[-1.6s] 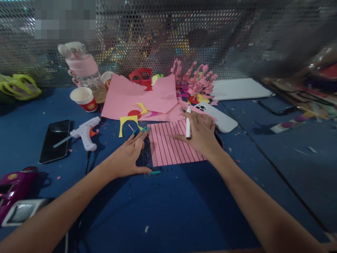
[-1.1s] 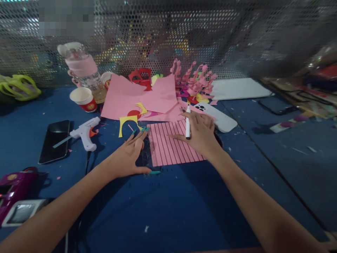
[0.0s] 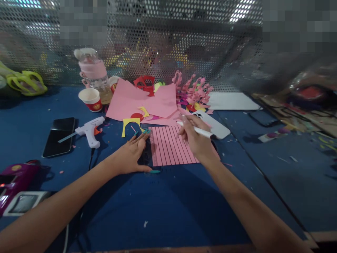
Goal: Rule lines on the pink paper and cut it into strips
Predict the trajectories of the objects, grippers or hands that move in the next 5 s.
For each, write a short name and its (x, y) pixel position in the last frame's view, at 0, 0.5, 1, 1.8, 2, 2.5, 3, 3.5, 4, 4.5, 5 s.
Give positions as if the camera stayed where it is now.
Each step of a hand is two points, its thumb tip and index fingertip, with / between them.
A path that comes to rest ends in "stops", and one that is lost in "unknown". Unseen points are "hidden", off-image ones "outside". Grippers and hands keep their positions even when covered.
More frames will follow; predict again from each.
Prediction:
white marker with black cap: (197, 130) (172, 119) (172, 117) (168, 118) (167, 118) (163, 120) (162, 124) (168, 143) (178, 169) (181, 134) (175, 146)
clear plastic ruler: (149, 153) (149, 152) (150, 152) (149, 152) (150, 152) (149, 152) (150, 152) (149, 152) (148, 152) (140, 149) (139, 152)
left hand: (153, 171)/(152, 137) (152, 170)/(151, 136) (153, 171)/(151, 137) (152, 170)/(151, 138) (151, 170)/(151, 137) (152, 171)/(149, 144) (153, 171)/(147, 147) (152, 169)/(151, 137) (152, 170)/(150, 138) (140, 141)/(136, 132) (141, 142)/(145, 139)
right hand: (184, 116)/(180, 122) (157, 111)/(161, 121) (159, 112)/(160, 124) (155, 114)/(160, 123) (154, 115)/(158, 124) (152, 117)/(159, 126) (152, 119)/(158, 128) (153, 138)/(164, 148) (160, 166)/(172, 177) (175, 125)/(169, 128) (169, 141)/(172, 147)

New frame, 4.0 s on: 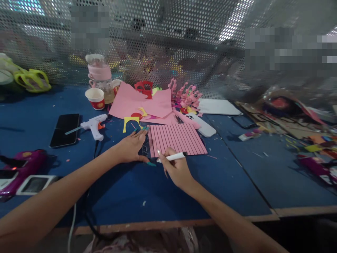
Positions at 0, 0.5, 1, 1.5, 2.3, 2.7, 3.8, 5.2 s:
lined pink paper: (176, 140) (176, 140) (176, 140) (176, 140) (176, 140) (176, 140) (166, 120) (149, 149)
white marker with black cap: (173, 157) (175, 129) (171, 136) (171, 135) (162, 148) (162, 148) hidden (136, 131)
clear plastic ruler: (147, 147) (140, 143) (139, 145) (139, 145) (139, 145) (139, 145) hidden hidden
left hand: (150, 163)/(148, 135) (140, 136)/(136, 129) (141, 136)/(145, 134) (142, 138)/(148, 129) (149, 153)/(163, 141) (149, 151)/(165, 139) (149, 133)/(143, 128) (128, 159)/(141, 152)
right hand: (158, 154)/(167, 164) (171, 121)/(166, 125) (167, 130)/(168, 138) (164, 134)/(164, 137) (165, 136)/(164, 150) (164, 135)/(163, 153) (185, 115)/(181, 109) (165, 160)/(158, 146)

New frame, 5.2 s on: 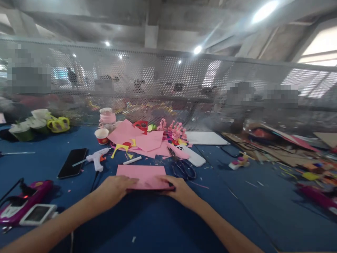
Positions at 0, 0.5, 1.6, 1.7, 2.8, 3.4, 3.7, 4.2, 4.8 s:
lined pink paper: (144, 178) (139, 175) (139, 174) (139, 172) (143, 174) (143, 172) (145, 175) (144, 173) (145, 171)
left hand: (125, 188)/(138, 181) (129, 177)/(127, 180) (128, 174)/(135, 164) (127, 171)/(134, 163) (131, 170)/(134, 167) (132, 166)/(134, 166) (133, 168)/(135, 165) (133, 166)/(134, 166) (131, 166)/(133, 164)
right hand: (159, 190)/(153, 176) (163, 186)/(164, 162) (155, 168)/(161, 164) (155, 164)/(160, 162) (157, 167)/(157, 161) (161, 163)/(159, 162) (157, 173)/(158, 166) (161, 164)/(159, 163) (162, 162)/(161, 160)

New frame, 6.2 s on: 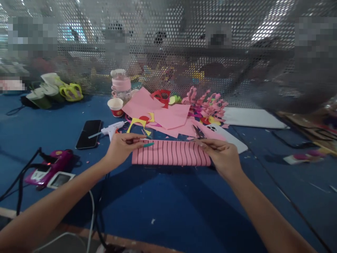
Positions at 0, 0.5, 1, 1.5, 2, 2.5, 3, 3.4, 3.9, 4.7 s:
lined pink paper: (171, 153) (171, 153) (170, 153) (170, 151) (170, 152) (169, 152) (170, 145) (167, 164) stops
left hand: (145, 143)/(147, 137) (145, 142)/(147, 140) (147, 141)/(147, 140) (144, 139)/(148, 137) (144, 139)/(148, 138) (145, 141)/(148, 139) (142, 136)/(145, 138) (139, 168)/(147, 169) (135, 176)/(146, 176) (140, 171)/(162, 180)
right hand: (196, 144)/(196, 141) (196, 143)/(195, 141) (197, 143)/(196, 139) (197, 144)/(197, 137) (197, 143)/(198, 139) (195, 144)/(192, 141) (199, 143)/(192, 146) (201, 172)/(185, 167) (198, 178)/(183, 172) (185, 172)/(177, 169)

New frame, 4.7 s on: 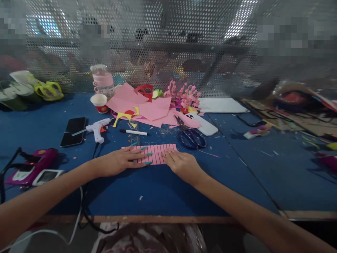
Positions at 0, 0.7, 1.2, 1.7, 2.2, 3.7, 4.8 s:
left hand: (127, 161)/(148, 167) (124, 163)/(146, 165) (121, 162)/(145, 164) (119, 160)/(145, 165) (120, 160)/(144, 164) (128, 159)/(143, 149) (135, 157)/(150, 147)
right hand: (166, 157)/(160, 156) (147, 158)/(145, 139) (145, 161)/(147, 143) (146, 158)/(148, 143) (147, 158)/(148, 142) (149, 159)/(151, 142) (148, 159)/(151, 142)

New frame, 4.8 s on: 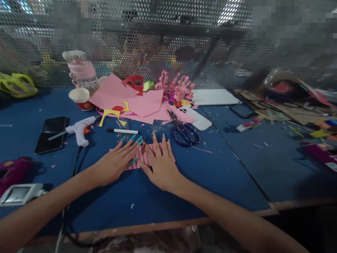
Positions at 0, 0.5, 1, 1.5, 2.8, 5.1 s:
lined pink paper: (142, 156) (142, 157) (141, 156) (140, 157) (139, 157) (129, 113)
left hand: (125, 160)/(141, 148) (126, 160)/(142, 148) (127, 161)/(142, 147) (128, 162)/(141, 148) (127, 162)/(143, 149) (123, 131)/(116, 124)
right hand: (139, 161)/(142, 142) (157, 150)/(156, 136) (151, 153)/(147, 135) (148, 157)/(152, 134) (149, 158)/(154, 132) (166, 140)/(170, 121)

